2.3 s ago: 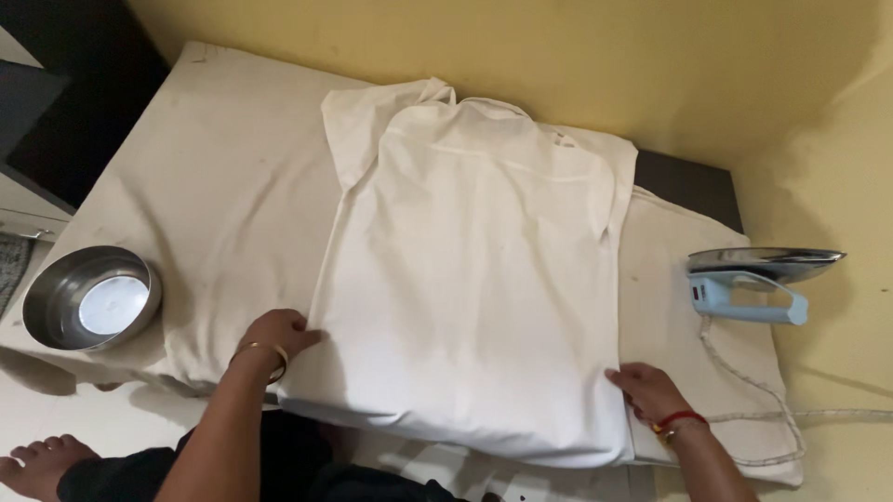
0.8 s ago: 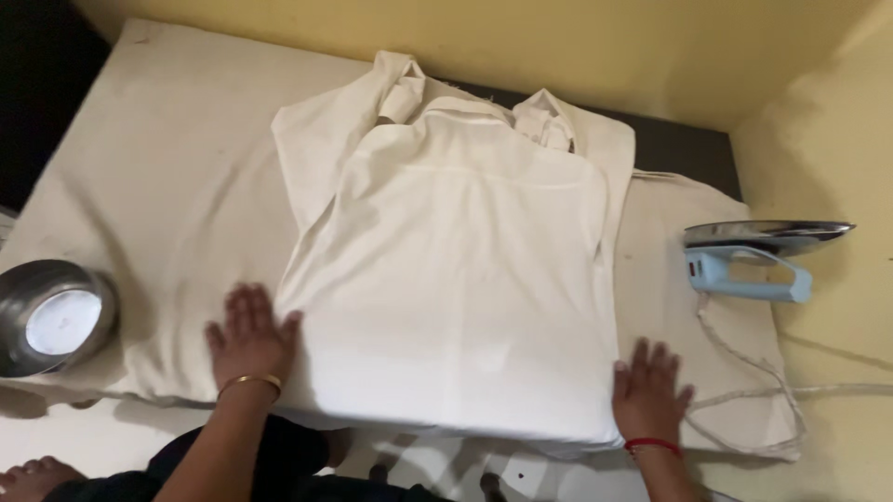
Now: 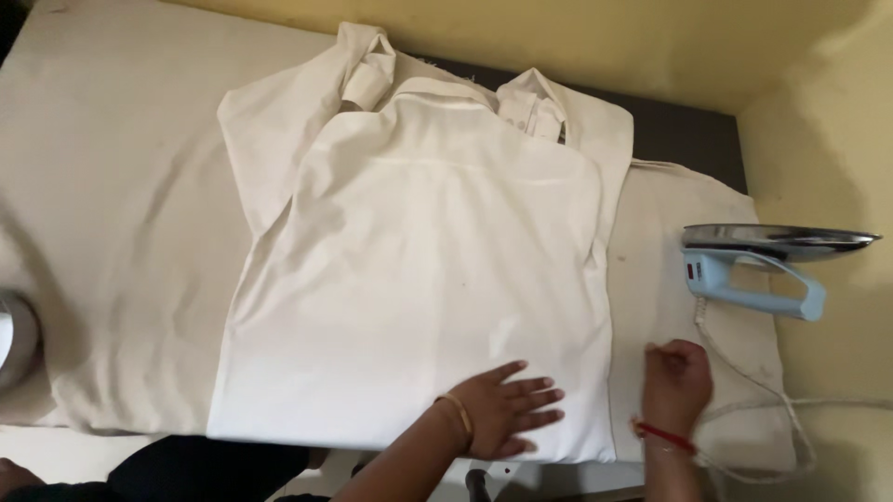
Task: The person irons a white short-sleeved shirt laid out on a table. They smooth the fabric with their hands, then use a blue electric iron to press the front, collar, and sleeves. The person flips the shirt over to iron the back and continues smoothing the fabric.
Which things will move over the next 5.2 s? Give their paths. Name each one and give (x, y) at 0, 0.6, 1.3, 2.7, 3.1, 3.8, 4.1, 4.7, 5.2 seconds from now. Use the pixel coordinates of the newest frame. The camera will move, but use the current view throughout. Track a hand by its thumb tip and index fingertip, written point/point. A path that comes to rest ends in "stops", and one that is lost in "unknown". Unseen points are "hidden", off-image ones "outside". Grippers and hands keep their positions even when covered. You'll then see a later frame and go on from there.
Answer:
white shirt: (426, 265) (426, 265) (426, 265) (409, 277) (407, 273) (417, 271) (420, 269) stops
left hand: (531, 437)/(556, 399) (476, 350)/(473, 305) (239, 298)/(201, 269) (256, 294)/(228, 306) (252, 292)/(243, 297) (219, 268)/(207, 264) (216, 272)/(208, 270) (408, 331)/(401, 286) (347, 322)/(367, 299)
right hand: (638, 343)/(652, 338) (613, 352)/(643, 328) (554, 327)/(572, 297) (570, 326)/(586, 311) (300, 350)/(285, 321) (275, 313)/(268, 267) (287, 422)/(263, 393) (429, 313)/(433, 277) (418, 314)/(422, 278)

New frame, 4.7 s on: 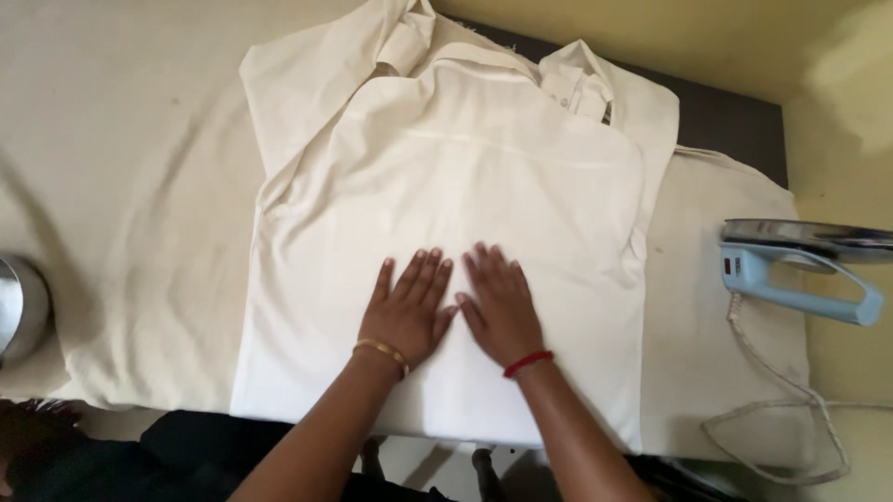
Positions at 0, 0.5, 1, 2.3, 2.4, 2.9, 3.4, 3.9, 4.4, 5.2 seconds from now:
white shirt: (453, 230) (453, 230) (453, 230) (453, 230) (453, 230) (453, 230) (477, 203) (445, 190) (458, 190) (452, 186)
blue electric iron: (805, 264) (805, 264) (805, 264) (623, 306) (532, 313) (385, 292) (395, 258) (425, 148) (427, 166) (406, 157)
left hand: (447, 304)/(442, 256) (384, 288)/(406, 266) (371, 288)/(388, 275) (284, 268)/(265, 244) (280, 265)/(250, 237) (271, 241)/(251, 228) (321, 122)/(255, 73) (179, 75)/(154, 49) (355, 57)/(341, 36) outside
right hand: (470, 287)/(477, 249) (458, 287)/(465, 250) (457, 282)/(463, 245) (708, 264)/(669, 264) (613, 259)/(583, 262) (390, 222)/(396, 228) (416, 186)/(411, 199) (446, 71)/(443, 93) (440, 87)/(433, 108) (401, 69)/(400, 100)

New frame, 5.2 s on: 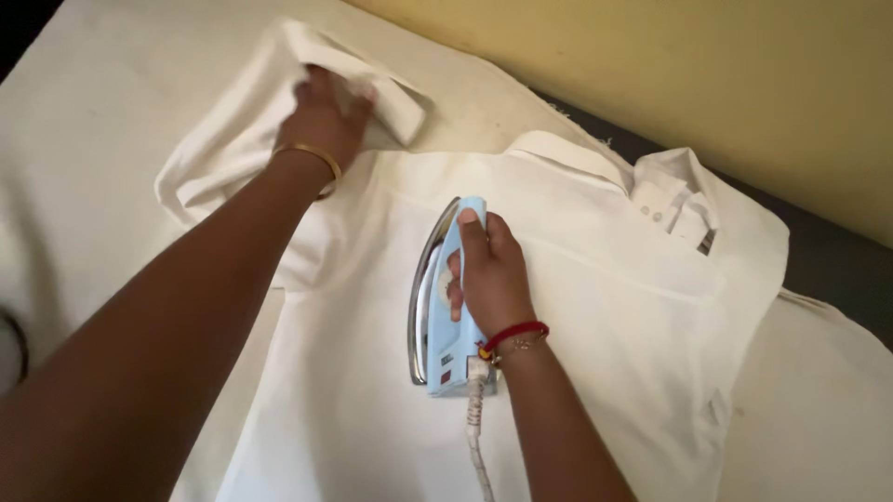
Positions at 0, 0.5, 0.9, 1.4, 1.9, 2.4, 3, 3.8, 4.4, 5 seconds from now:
white shirt: (495, 314) (506, 350) stops
blue electric iron: (449, 298) (431, 220) (367, 336) (405, 255) (330, 390) (455, 206) (431, 421) outside (607, 485) (668, 437)
left hand: (368, 94)/(307, 55) (301, 244)/(281, 210) (266, 250)/(241, 214) (220, 341)/(212, 321) (243, 329)/(230, 310) (249, 324)/(237, 302) (268, 370)/(249, 335) (274, 383)/(257, 376) (293, 387)/(259, 383) (280, 379)/(251, 374)
right hand: (464, 205)/(456, 233) (450, 120)/(441, 152) (391, 225)/(389, 252) (434, 157)/(429, 181) (362, 281)/(365, 302) (477, 102)/(468, 142) (462, 318)/(461, 337) (629, 412)/(616, 426) (640, 397)/(627, 410) (714, 347)/(695, 370)

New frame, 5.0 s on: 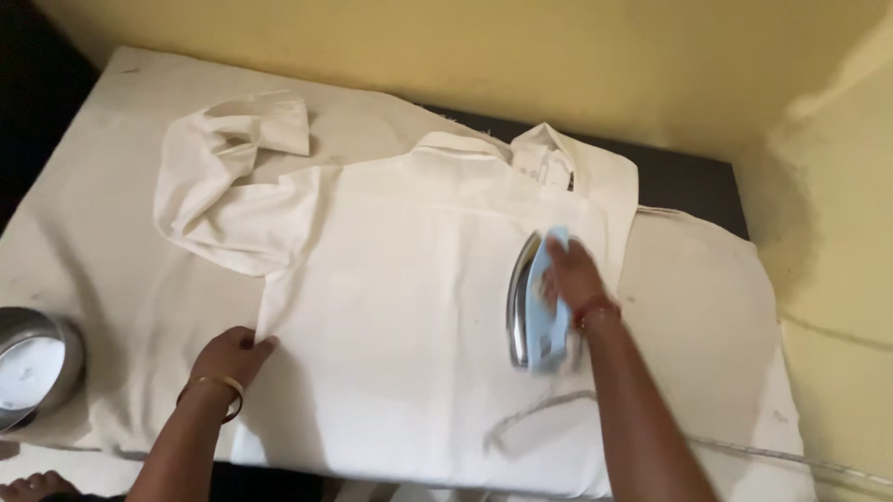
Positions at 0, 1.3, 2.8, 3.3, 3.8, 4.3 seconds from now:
blue electric iron: (541, 303) (543, 295) (502, 348) (538, 382) (764, 266) (767, 271)
left hand: (275, 336)/(253, 341) (562, 274)/(534, 236) (534, 337)/(487, 309) (441, 380)/(442, 361) (262, 342)/(249, 330) (277, 349)/(256, 333)
right hand: (550, 236)/(549, 256) (623, 246)/(627, 246) (619, 288)/(609, 291) (552, 338)/(542, 343) (740, 296)/(766, 287) (740, 304)/(763, 291)

